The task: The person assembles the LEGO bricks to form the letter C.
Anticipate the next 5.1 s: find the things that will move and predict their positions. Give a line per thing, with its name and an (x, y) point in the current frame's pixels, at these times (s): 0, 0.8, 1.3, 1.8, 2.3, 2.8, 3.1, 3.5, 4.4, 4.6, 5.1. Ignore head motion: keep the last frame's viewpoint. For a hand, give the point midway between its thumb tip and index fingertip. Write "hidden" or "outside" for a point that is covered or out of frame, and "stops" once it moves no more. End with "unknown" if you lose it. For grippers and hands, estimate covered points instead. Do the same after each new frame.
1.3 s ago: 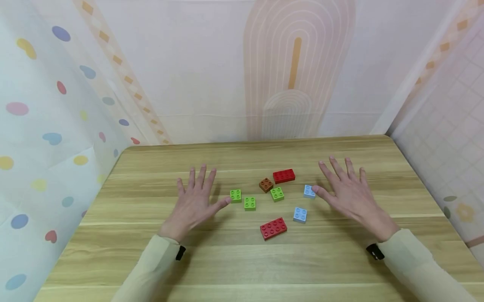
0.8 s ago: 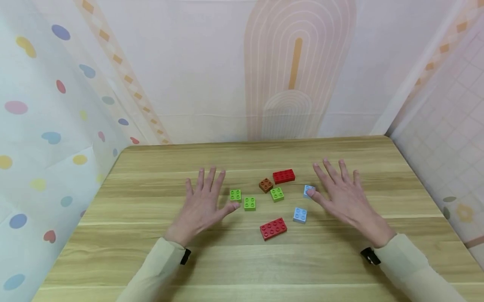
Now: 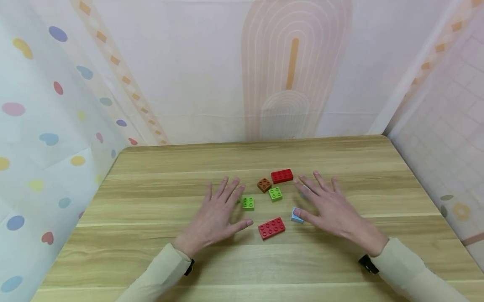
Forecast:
light blue 2x2 LEGO brick: (296, 216) (296, 216) (296, 216) (299, 214) (296, 215) (291, 216) (290, 217) (288, 219) stops
left hand: (237, 202) (259, 223) (259, 228) (256, 227) (256, 226) (256, 225) stops
right hand: (283, 196) (279, 210) (282, 213) (285, 215) (282, 214) (278, 216) (276, 217) (274, 218) (272, 221) stops

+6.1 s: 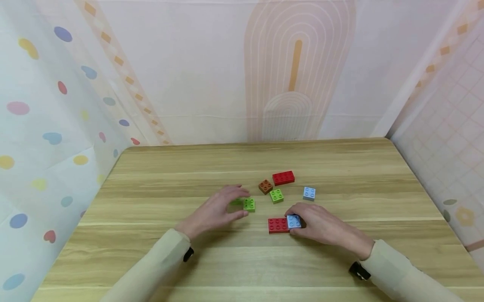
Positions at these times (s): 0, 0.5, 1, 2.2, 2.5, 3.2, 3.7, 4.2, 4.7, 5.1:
lime green 2x2 LEGO brick: (250, 205) (250, 205) (250, 205) (258, 218) (261, 220) (267, 220) stops
left hand: (238, 203) (242, 203) (241, 205) (248, 218) (252, 219) (258, 219) (260, 221) stops

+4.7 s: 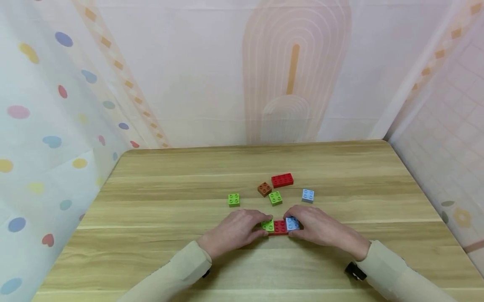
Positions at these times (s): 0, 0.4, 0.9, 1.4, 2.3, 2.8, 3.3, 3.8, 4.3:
lime green 2x2 LEGO brick: (234, 200) (234, 200) (234, 200) (234, 200) (234, 200) (234, 199) (234, 200) (239, 201) (243, 203)
left hand: (259, 224) (259, 225) (249, 214) (236, 203) (227, 194) (227, 197) (227, 200) (231, 200) (235, 203)

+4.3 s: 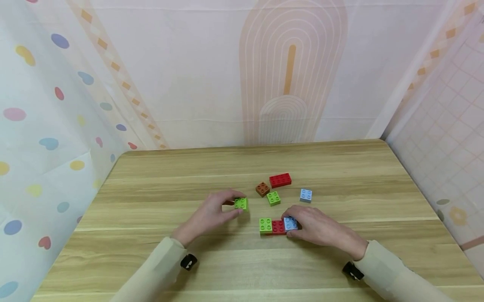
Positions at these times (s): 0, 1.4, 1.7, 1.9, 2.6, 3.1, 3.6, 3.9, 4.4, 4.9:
lime green 2x2 LEGO brick: (240, 204) (257, 215) (259, 216) (260, 217) (264, 220) stops
left hand: (233, 203) (250, 214) (252, 216) (254, 216) (257, 219) stops

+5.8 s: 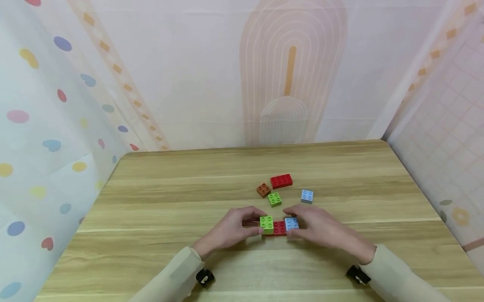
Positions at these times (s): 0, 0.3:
right hand: (273, 220) (277, 207)

